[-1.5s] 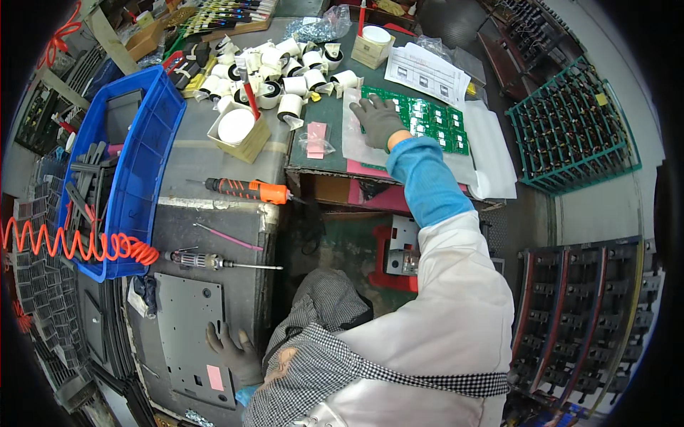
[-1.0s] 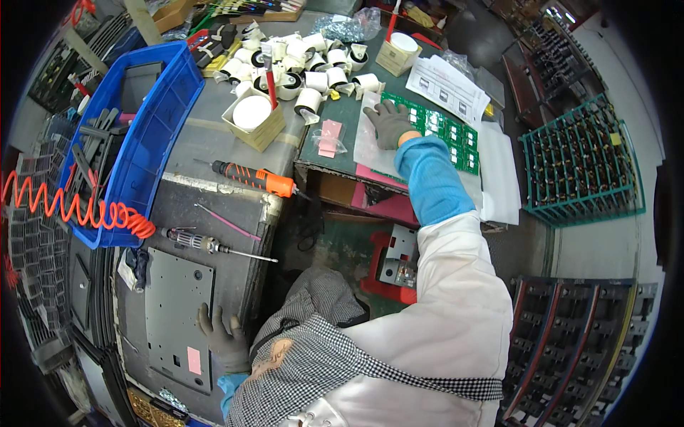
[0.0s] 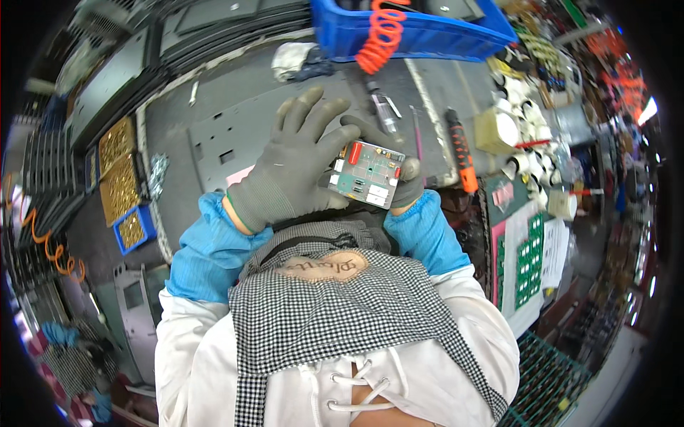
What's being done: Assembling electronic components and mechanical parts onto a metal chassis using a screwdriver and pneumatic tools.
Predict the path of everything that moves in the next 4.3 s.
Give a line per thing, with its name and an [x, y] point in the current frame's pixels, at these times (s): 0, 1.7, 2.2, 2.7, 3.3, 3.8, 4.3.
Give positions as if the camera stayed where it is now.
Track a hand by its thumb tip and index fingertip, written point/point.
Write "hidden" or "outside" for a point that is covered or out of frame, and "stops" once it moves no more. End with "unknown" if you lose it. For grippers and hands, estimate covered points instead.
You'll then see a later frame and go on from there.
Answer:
small green circuit board: [367, 173] [238, 181] [240, 182] [230, 183] stops
orange electric screwdriver: [461, 152] [461, 152] [461, 152] [461, 152] [466, 153] [470, 171] [269, 98]
left hand: [343, 197]/[355, 126] [247, 204]/[235, 166] [248, 204]/[236, 167] [228, 201]/[206, 160] [138, 233]/[128, 232] [127, 235]/[126, 238] [207, 182]/[230, 178]
right hand: [417, 169]/[344, 122] [267, 195]/[253, 163] [270, 196]/[257, 164] [375, 132]/[375, 111] [470, 158]/[456, 143] [470, 157]/[472, 144] [311, 81]/[302, 43]

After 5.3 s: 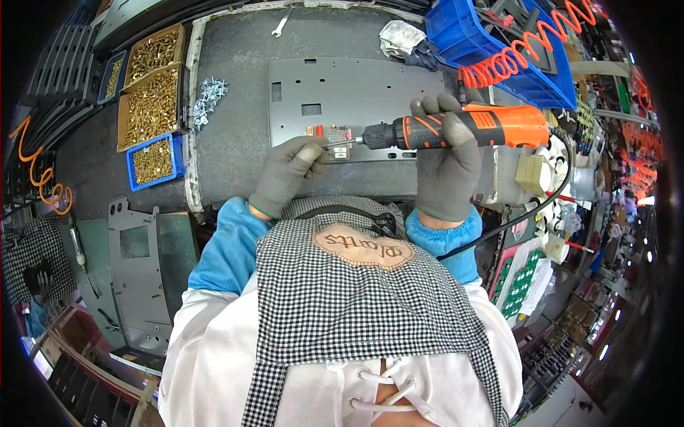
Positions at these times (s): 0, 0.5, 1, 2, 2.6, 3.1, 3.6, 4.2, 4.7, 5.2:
orange electric screwdriver: [460, 128] [404, 149] [364, 152] [451, 142] [476, 148] [459, 186] [438, 137] [428, 136] [389, 109] [385, 111]
left hand: [320, 152]/[320, 141] [319, 172]/[318, 120] [318, 164]/[318, 122] [230, 81]/[228, 76] [322, 123]/[334, 138] [337, 134]/[341, 140] [321, 145]/[329, 133] [330, 146]/[332, 134] stops
right hand: [449, 122]/[467, 94] [366, 151]/[407, 105] [327, 171]/[344, 112] [423, 152]/[462, 99] [453, 152]/[495, 99] [398, 201]/[437, 120] [388, 141]/[428, 93] [374, 136]/[416, 99] [336, 144]/[353, 81] [333, 142]/[356, 81]

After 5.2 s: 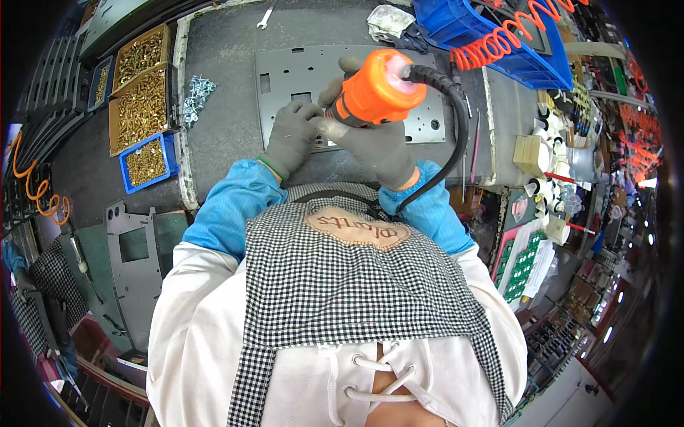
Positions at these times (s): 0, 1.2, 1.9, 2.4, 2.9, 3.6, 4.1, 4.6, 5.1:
orange electric screwdriver: [372, 93] [354, 78] [402, 111] [491, 143] [531, 193] [554, 250] [556, 264] [537, 267] [519, 312]
small brass screw: hidden hidden hidden hidden hidden hidden hidden [517, 212] [524, 253]
left hand: [319, 129]/[323, 122] [319, 132]/[322, 123] [225, 82]/[210, 69] [158, 101]/[152, 94] [124, 113]/[122, 108] [419, 131]/[427, 140] [495, 176]/[489, 186] [524, 206]/[516, 208] [532, 186]/[541, 178]
right hand: [323, 128]/[343, 66] [318, 128]/[324, 67] [351, 131]/[374, 57] [447, 136]/[488, 103] [500, 169]/[532, 145] [547, 247]/[575, 226] [553, 262]/[568, 248] [544, 267]/[544, 263] [524, 315]/[524, 314]

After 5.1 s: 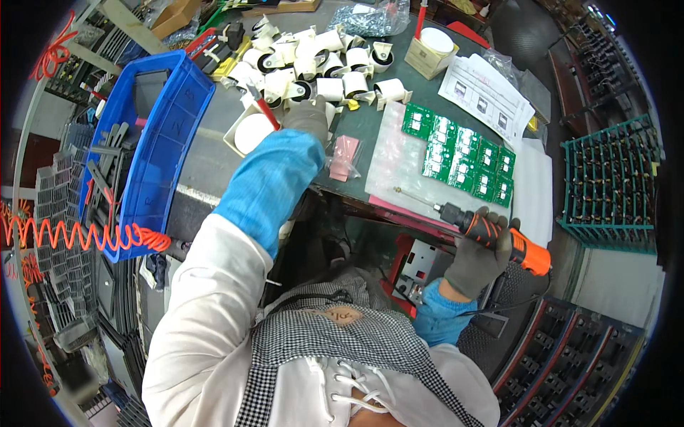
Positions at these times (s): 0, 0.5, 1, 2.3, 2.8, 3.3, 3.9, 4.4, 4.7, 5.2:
orange electric screwdriver: [497, 236] [484, 219] [243, 236] [157, 300] [156, 296] [159, 296] [133, 317] [155, 333] [164, 310] [175, 333]
white roller wheel with bracket: [324, 110] [303, 169] [191, 331] [203, 313] [204, 313] [203, 314] [191, 332] stops
small brass screw: [398, 190] [370, 183] [200, 291] hidden hidden hidden hidden hidden hidden hidden
left hand: [319, 124]/[314, 101] [298, 176]/[277, 173] [191, 316]/[189, 317] [220, 322]/[202, 310] [219, 323]/[207, 312] [219, 324]/[209, 313] [195, 335]/[197, 322] [193, 341]/[199, 331] [203, 341]/[206, 327] [214, 337]/[215, 324]
right hand: [507, 234]/[512, 218] [495, 217]/[501, 198] [241, 241]/[230, 193] [171, 326]/[150, 298] [172, 322]/[151, 296] [175, 323]/[153, 299] [145, 335]/[118, 300] [161, 346]/[137, 313] [162, 321]/[153, 296] [186, 350]/[160, 330]

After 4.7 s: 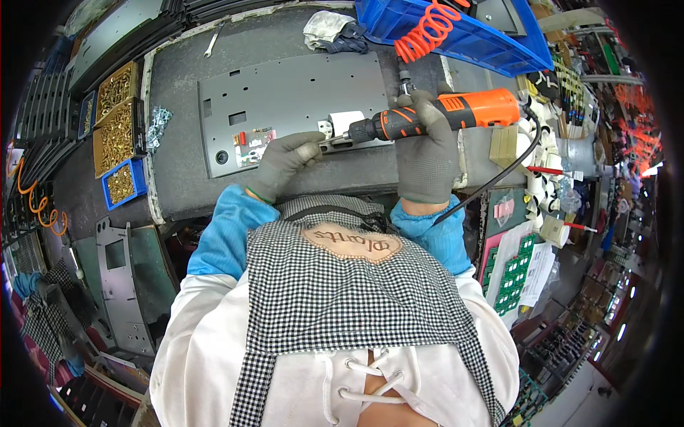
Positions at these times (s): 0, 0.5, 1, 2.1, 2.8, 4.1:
orange electric screwdriver: [438, 115] [385, 123] [377, 110] [425, 113] [424, 100] [414, 101]
left hand: [316, 143]/[321, 136] [295, 147]/[303, 137] [304, 145]/[311, 133] [303, 129]/[321, 132] [300, 121]/[319, 127] [297, 124]/[311, 135]
right hand: [422, 110]/[437, 88] [331, 137]/[362, 88] [326, 132]/[349, 85] [403, 108]/[430, 79] [406, 91]/[425, 72] [348, 111]/[375, 56]

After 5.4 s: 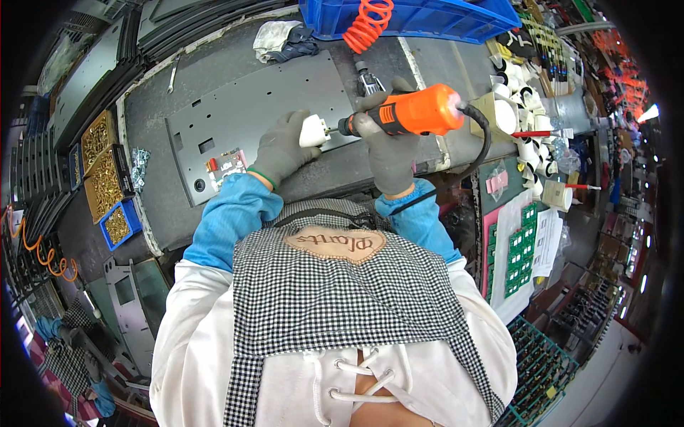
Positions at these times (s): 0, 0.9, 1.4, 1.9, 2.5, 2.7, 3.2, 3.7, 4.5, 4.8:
orange electric screwdriver: [402, 115] [354, 96] [343, 139] [454, 129] [431, 142] [439, 141] stops
white roller wheel with bracket: [313, 131] [313, 130] [306, 168] [306, 168] [306, 168] [306, 168] hidden hidden hidden hidden
grey metal cover with black knob: [134, 315] [134, 315] [134, 315] [141, 320] [118, 329] [74, 310] [265, 162] [285, 137] [307, 117] [300, 125]
left hand: [314, 153]/[304, 113] [317, 148]/[309, 116] [317, 170]/[308, 140] [152, 304]/[150, 310] [144, 356]/[137, 356] [115, 352]/[103, 352] [308, 210]/[326, 179] [340, 172]/[354, 149] [364, 169]/[366, 141] [327, 147]/[322, 136]
right hand: [357, 121]/[387, 83] [324, 123]/[337, 78] [346, 137]/[345, 93] [432, 90]/[425, 71] [440, 121]/[429, 110] [401, 111]/[385, 74] [314, 167]/[292, 142] [322, 159]/[317, 141] [467, 41]/[457, 30] outside

